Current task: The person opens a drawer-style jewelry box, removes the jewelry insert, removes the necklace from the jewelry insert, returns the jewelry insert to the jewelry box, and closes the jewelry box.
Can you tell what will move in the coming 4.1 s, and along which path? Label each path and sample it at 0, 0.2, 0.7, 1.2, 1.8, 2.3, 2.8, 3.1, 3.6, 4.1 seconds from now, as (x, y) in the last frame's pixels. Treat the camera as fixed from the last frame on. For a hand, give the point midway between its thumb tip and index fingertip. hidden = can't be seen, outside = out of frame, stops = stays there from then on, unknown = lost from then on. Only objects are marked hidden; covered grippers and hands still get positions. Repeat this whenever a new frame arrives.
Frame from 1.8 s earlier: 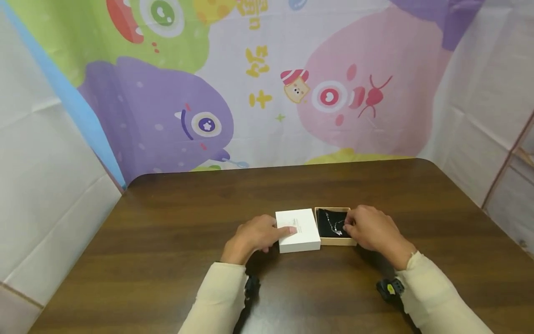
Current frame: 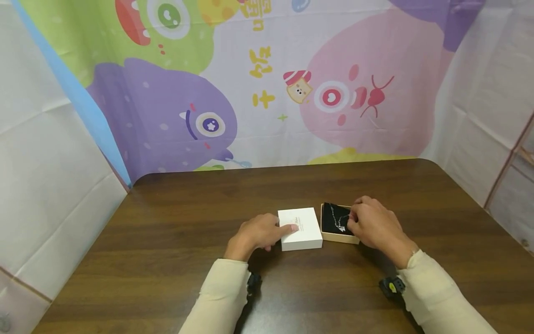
black foam jewelry insert: (337, 219) (338, 219) (337, 216) (337, 208) (334, 205) (330, 206) (328, 209) stops
silver necklace: (339, 222) (339, 220) (339, 217) (338, 209) (335, 207) (331, 208) (329, 211) (329, 213) stops
left hand: (284, 229) (285, 229) (284, 228) (284, 228) (284, 229) (283, 225) (282, 221) (280, 219) (279, 215) (277, 210)
right hand: (345, 220) (345, 219) (344, 213) (346, 209) (343, 206) (337, 205) stops

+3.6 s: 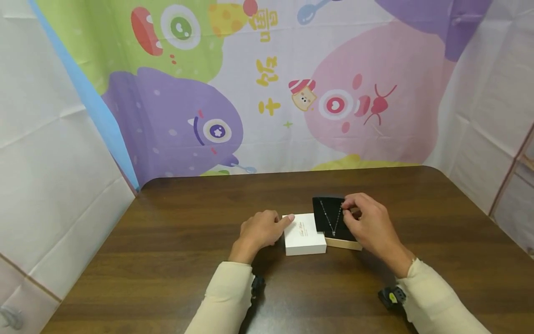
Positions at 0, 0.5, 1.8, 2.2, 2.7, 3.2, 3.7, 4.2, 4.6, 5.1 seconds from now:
black foam jewelry insert: (330, 216) (330, 214) (328, 205) stops
silver necklace: (333, 222) (331, 221) (328, 213) stops
left hand: (283, 220) (282, 214) (290, 207) (296, 212) (305, 212) (307, 220) (314, 224) stops

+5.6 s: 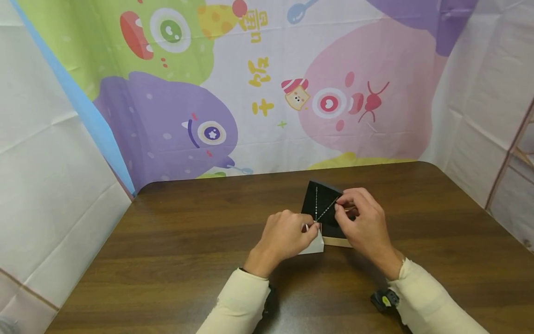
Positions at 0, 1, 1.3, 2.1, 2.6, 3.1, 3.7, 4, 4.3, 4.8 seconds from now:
black foam jewelry insert: (322, 204) (323, 206) (324, 210) (325, 215) (327, 217) (326, 219) (327, 225) stops
silver necklace: (320, 212) (318, 212) (318, 212) (317, 209) (316, 207) (315, 207) (312, 207) stops
left hand: (309, 225) (303, 225) (302, 222) (298, 218) (297, 217) (296, 214) (292, 213) (292, 212) stops

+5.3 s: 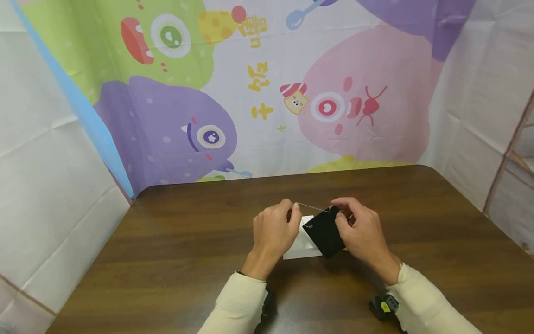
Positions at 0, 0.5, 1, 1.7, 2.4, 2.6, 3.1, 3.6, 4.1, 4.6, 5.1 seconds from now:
black foam jewelry insert: (325, 233) (325, 235) (325, 235) (326, 236) (325, 238) (326, 240) (325, 246) stops
left hand: (290, 209) (291, 208) (289, 206) (286, 204) (284, 203) (284, 202) (284, 201) stops
right hand: (330, 206) (329, 209) (329, 209) (331, 210) (329, 212) (328, 213) (325, 217) (322, 221) (321, 222) (322, 221) (324, 218)

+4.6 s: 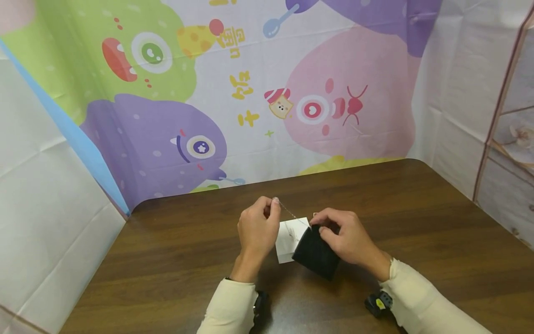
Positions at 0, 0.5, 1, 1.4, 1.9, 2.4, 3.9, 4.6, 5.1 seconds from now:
black foam jewelry insert: (316, 252) (316, 249) (316, 246) (316, 244) (316, 243) (316, 242) (320, 238) (323, 240) (327, 242)
silver necklace: (288, 213) (287, 210) (286, 209) (286, 207) (285, 206) (284, 206) (283, 203) stops
left hand: (273, 203) (272, 201) (272, 201) (271, 201) (269, 200) (268, 198) (264, 197) stops
right hand: (311, 222) (313, 219) (314, 218) (316, 216) (316, 215) (317, 215) (325, 211) stops

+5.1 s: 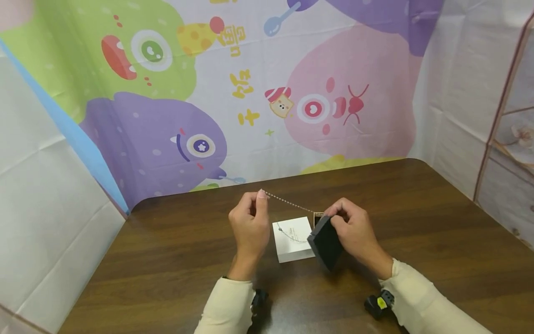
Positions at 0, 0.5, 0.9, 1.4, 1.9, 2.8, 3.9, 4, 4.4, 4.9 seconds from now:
silver necklace: (282, 202) (281, 202) (266, 197) (265, 196) (266, 197) (261, 195) (251, 194) stops
left hand: (262, 195) (261, 193) (260, 193) (260, 193) (260, 193) (255, 192) (246, 190) (245, 190) stops

